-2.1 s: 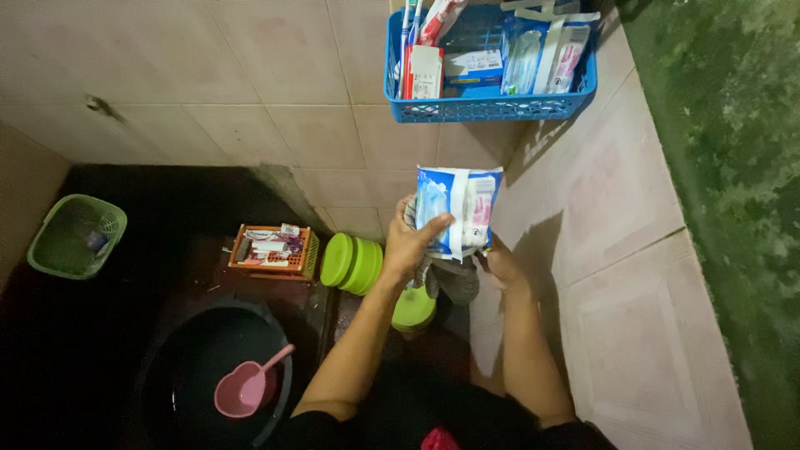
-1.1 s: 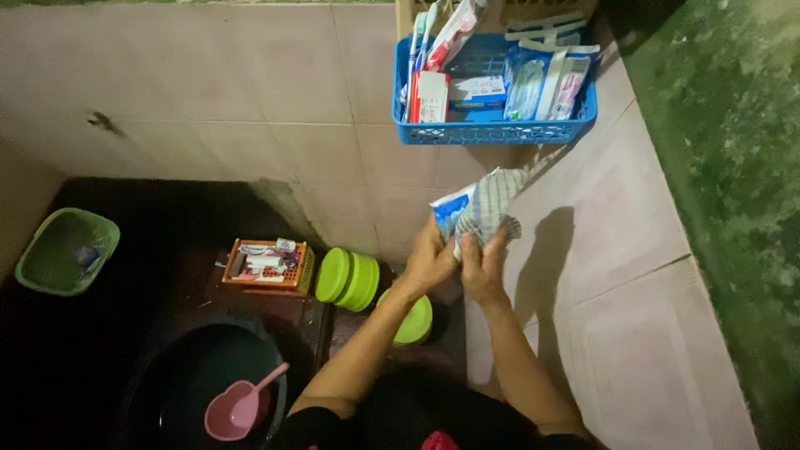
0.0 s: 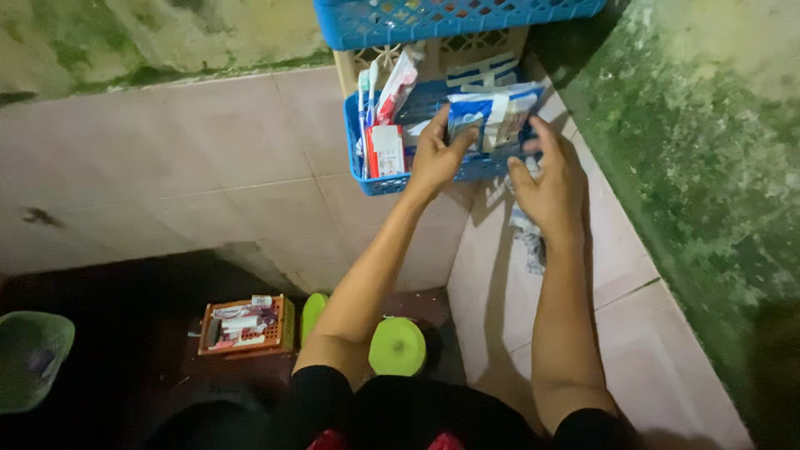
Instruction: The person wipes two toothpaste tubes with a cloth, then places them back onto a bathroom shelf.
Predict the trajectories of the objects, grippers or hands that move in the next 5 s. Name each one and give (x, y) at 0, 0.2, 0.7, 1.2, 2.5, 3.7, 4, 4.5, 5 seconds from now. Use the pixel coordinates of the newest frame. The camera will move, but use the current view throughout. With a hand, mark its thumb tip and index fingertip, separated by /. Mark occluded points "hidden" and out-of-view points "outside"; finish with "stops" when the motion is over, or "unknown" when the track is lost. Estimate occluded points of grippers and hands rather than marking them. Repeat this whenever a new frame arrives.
blue and white plastic packet: (492, 119) (506, 111) (508, 123) (503, 132) stops
grey striped cloth: (528, 235) (533, 226) (533, 228) (525, 223) (452, 184) (454, 187) (471, 205) (471, 272) (447, 247)
small blue and white box: (416, 132) (416, 132) (416, 132) (416, 132) (416, 132) (419, 134) (430, 120) (410, 203) (427, 255)
left hand: (476, 131)/(474, 107) (486, 125)/(482, 105) (487, 144)/(454, 102) (470, 146)/(442, 112) (407, 145)/(411, 142) (412, 139)/(407, 132) (402, 126)/(396, 146) (399, 197)/(402, 180) (415, 235)/(439, 256)
right hand: (516, 165)/(540, 126) (522, 149)/(544, 100) (523, 158)/(529, 120) (520, 149)/(524, 139) (440, 147)/(445, 140) (430, 151)/(444, 141) (425, 146)/(460, 105) (487, 214)/(495, 198) (442, 267)/(433, 239)

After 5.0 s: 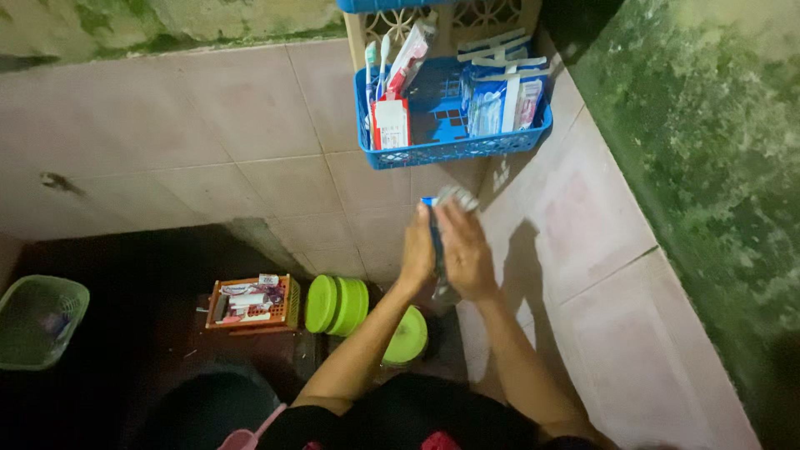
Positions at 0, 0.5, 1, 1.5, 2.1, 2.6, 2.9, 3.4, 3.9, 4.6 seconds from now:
grey striped cloth: (452, 212) (483, 260) (466, 316) (480, 298) (453, 289) (470, 288) (454, 236) (425, 235) (436, 245) (460, 226)
small blue and white box: (432, 225) (460, 248) (467, 259) (474, 288) (429, 258) (438, 246) (414, 221) (424, 212) (434, 213) (456, 214)
left hand: (422, 206)/(444, 229) (457, 235)/(466, 237) (461, 236)/(465, 214) (480, 265)/(468, 219) (407, 234)/(417, 226) (430, 245)/(423, 223) (403, 221)/(403, 220) (398, 218)/(408, 199) (412, 228)/(417, 205) (445, 235)/(444, 212)
right hand: (447, 233)/(439, 204) (500, 240)/(498, 205) (493, 267)/(500, 223) (507, 273)/(488, 246) (439, 289)/(454, 262) (463, 241)/(481, 218) (443, 242)/(448, 221) (412, 269)/(408, 248) (435, 263)/(442, 232) (471, 233)/(469, 205)

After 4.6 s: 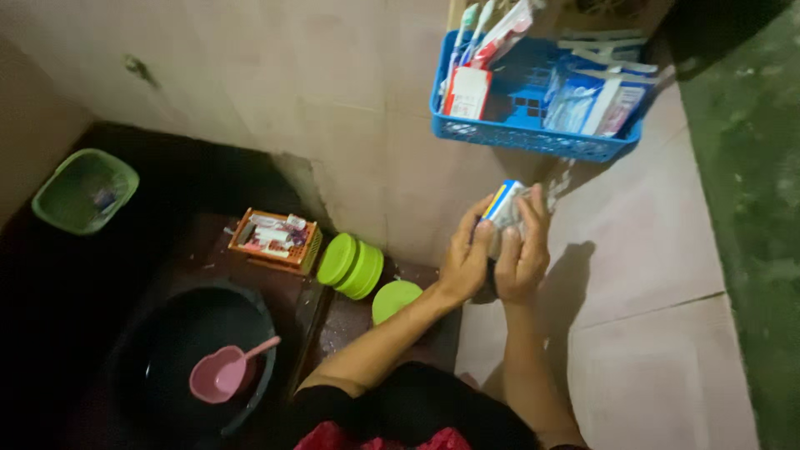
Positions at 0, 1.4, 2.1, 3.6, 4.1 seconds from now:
grey striped cloth: (506, 217) (467, 189) (433, 238) (417, 231) (419, 254)
small blue and white box: (504, 205) (432, 190) (438, 183) (429, 167) (432, 163)
left hand: (486, 223)/(491, 199) (423, 212)/(427, 182) (419, 191)/(416, 160) (420, 179)/(430, 149) (438, 174)/(428, 139)
right hand: (516, 228)/(523, 199) (452, 211)/(457, 177) (434, 232)/(465, 183) (445, 182)/(459, 138) (444, 200)/(471, 166)

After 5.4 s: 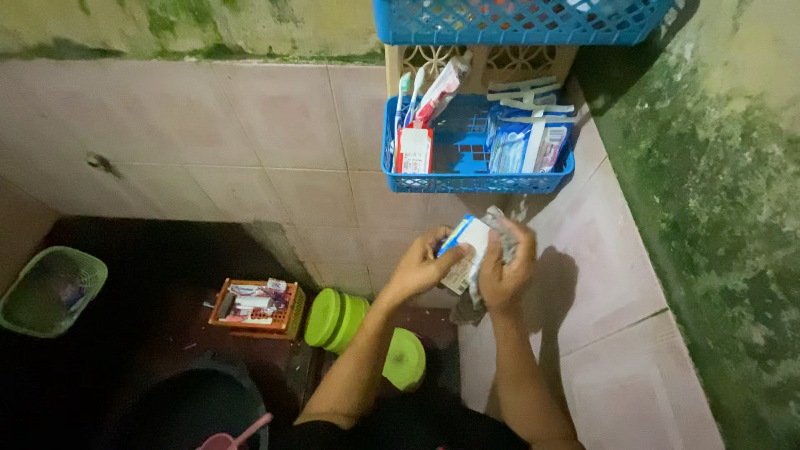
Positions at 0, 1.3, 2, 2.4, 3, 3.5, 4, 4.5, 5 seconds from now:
grey striped cloth: (482, 269) (453, 266) (480, 287) (475, 281) (484, 292) (472, 223) (477, 221) (458, 280) (450, 317)
small blue and white box: (464, 252) (441, 219) (462, 231) (476, 235) (476, 241) (457, 216) (457, 208) (464, 221) (438, 228)
left hand: (464, 250)/(463, 248) (429, 223)/(439, 209) (452, 229)/(437, 202) (460, 231)/(460, 224) (474, 258)/(471, 233) (445, 230)/(446, 214) (431, 232)/(446, 215) (451, 226)/(456, 219) (428, 222)/(437, 214)
right hand: (493, 229)/(500, 216) (461, 254)/(479, 219) (494, 237)/(496, 215) (514, 242)/(514, 222) (503, 233)/(510, 221) (464, 248)/(468, 219) (449, 249)/(443, 221) (484, 247)/(488, 216) (468, 261)/(468, 229)

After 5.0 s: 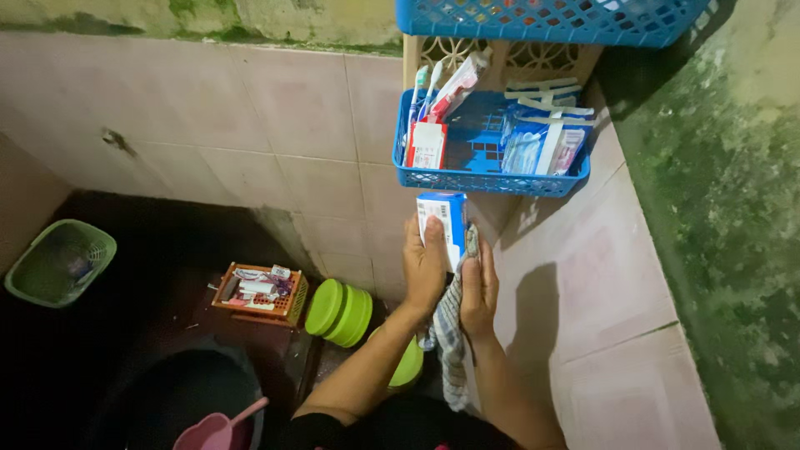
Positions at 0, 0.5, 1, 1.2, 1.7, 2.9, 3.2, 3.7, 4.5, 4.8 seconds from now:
grey striped cloth: (450, 319) (453, 330) (478, 301) (473, 307) (501, 265) (471, 287) (469, 299) (473, 307) (486, 237) (458, 183)
small blue and white box: (442, 228) (446, 236) (478, 242) (482, 244) (460, 235) (468, 251) (472, 246) (479, 253) (430, 170) (429, 120)
left hand: (433, 222)/(443, 214) (431, 227)/(448, 222) (478, 256)/(463, 217) (477, 255)/(451, 207) (450, 235)/(445, 231) (430, 232)/(447, 216) (424, 242)/(449, 236) (480, 262)/(474, 250) (421, 178)/(423, 169) (422, 129)/(414, 120)
right hand: (472, 263)/(473, 231) (469, 266)/(457, 238) (498, 246)/(508, 216) (507, 245)/(517, 223) (557, 254)/(555, 234) (510, 249)/(509, 229) (498, 262)/(522, 235) (520, 251)/(512, 237) (512, 188)/(532, 174) (466, 133)/(477, 107)

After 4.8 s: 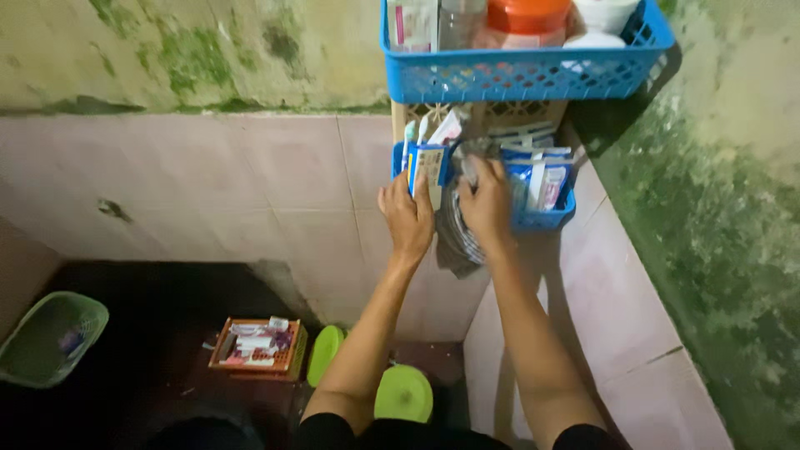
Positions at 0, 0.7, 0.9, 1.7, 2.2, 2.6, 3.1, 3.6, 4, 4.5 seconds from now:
right hand: (462, 178)/(470, 155) (454, 194)/(461, 193) (439, 197)/(443, 195) (457, 194)/(454, 190) (461, 190)/(460, 185) (462, 194)/(466, 188) (453, 196)/(453, 191) (461, 191)/(463, 185) (441, 187)/(443, 183) (450, 195)/(460, 191)

